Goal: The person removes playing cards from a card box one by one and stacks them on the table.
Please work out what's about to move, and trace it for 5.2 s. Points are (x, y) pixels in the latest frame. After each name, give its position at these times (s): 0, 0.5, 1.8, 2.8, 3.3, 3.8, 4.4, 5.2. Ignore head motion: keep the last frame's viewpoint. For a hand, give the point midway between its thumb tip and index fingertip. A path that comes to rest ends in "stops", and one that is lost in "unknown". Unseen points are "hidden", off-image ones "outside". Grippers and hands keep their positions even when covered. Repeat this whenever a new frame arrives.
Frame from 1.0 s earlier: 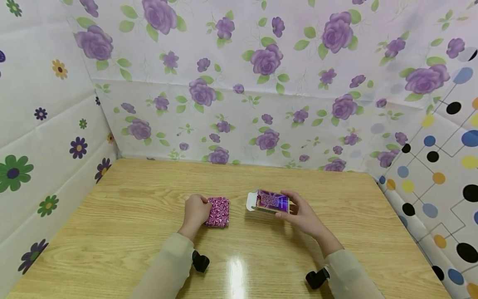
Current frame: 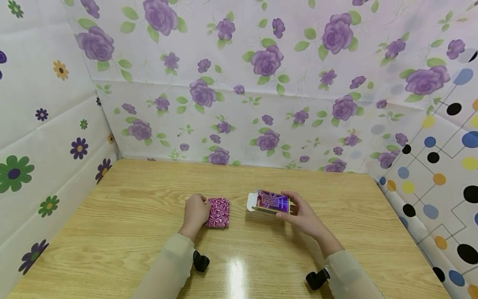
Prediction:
left hand: (206, 200) (208, 196) (217, 189) (228, 190) (233, 191) (238, 193) (241, 195) (245, 197)

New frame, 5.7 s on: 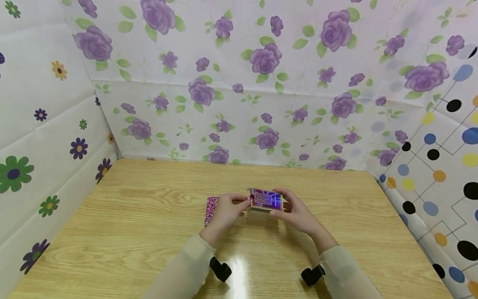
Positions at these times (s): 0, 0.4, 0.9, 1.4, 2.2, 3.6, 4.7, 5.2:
pink patterned playing card: hidden hidden (249, 198) (247, 197) (247, 198) (243, 196) (239, 196) (238, 196)
left hand: (247, 199) (247, 200) (245, 199) (240, 197) (237, 196) (228, 193) (221, 192) (220, 192)

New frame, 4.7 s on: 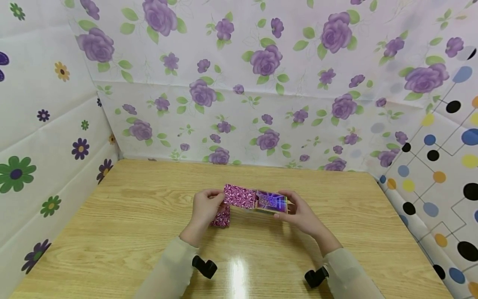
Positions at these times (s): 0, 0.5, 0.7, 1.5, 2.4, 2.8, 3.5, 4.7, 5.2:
pink patterned playing card: (240, 197) (238, 196) (238, 196) (234, 197) (230, 202) (227, 203) (223, 206) (219, 207) (218, 207)
left hand: (222, 193) (221, 192) (220, 192) (217, 192) (216, 191) (214, 190) (214, 190) (210, 189) (209, 190)

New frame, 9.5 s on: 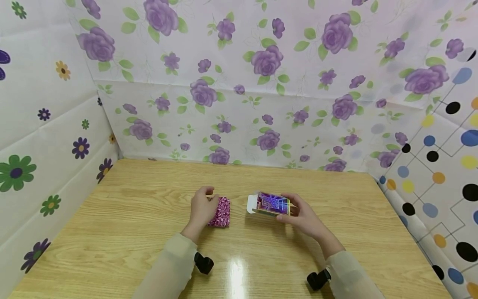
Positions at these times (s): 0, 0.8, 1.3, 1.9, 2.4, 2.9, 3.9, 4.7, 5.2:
left hand: (214, 190) (220, 191) (224, 191) (229, 192) (233, 194) (239, 196) (248, 202) stops

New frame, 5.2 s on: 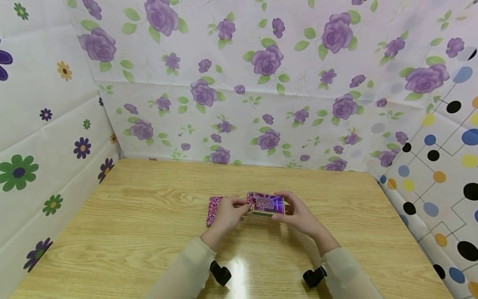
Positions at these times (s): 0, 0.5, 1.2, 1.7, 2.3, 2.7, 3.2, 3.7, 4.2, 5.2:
left hand: (247, 203) (245, 202) (243, 200) (242, 199) (241, 199) (238, 198) (236, 197) (233, 197) (232, 196) (229, 196)

